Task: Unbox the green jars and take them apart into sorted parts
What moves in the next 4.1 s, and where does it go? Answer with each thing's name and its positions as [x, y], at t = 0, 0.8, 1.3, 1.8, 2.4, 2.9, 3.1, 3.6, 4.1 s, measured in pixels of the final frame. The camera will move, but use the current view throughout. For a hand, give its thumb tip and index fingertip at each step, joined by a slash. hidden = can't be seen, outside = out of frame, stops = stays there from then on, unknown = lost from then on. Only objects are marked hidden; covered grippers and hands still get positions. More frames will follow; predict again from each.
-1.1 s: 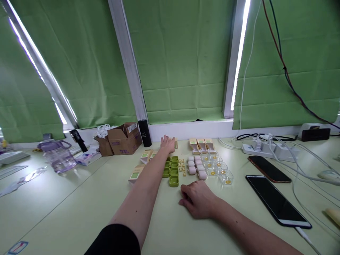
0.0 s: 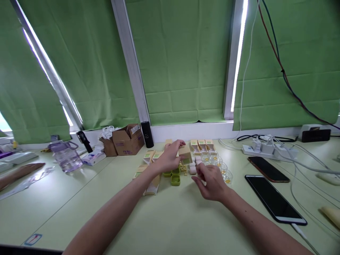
small tan cardboard box with green label: [184, 154] [188, 188] [189, 186] [190, 187] [191, 180] [180, 171] [180, 172] [180, 173] [183, 176]
left hand: [184, 157]/[185, 147] [176, 182]/[181, 174] [178, 184]/[183, 178] [183, 193]/[186, 174] [188, 191]/[185, 175] [177, 178]/[180, 172] [179, 179]/[182, 174] [181, 180]/[184, 175] [180, 182]/[183, 172]
right hand: [195, 178]/[198, 177] [196, 184]/[192, 174] [202, 181]/[192, 170] [201, 170]/[196, 164] [201, 168]/[198, 160] [191, 180]/[190, 167] [190, 181]/[188, 168] stops

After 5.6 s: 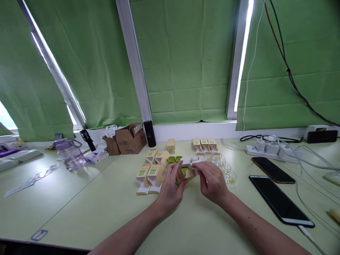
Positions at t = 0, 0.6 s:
right hand: [201, 172]/[192, 166] [196, 179]/[188, 171]

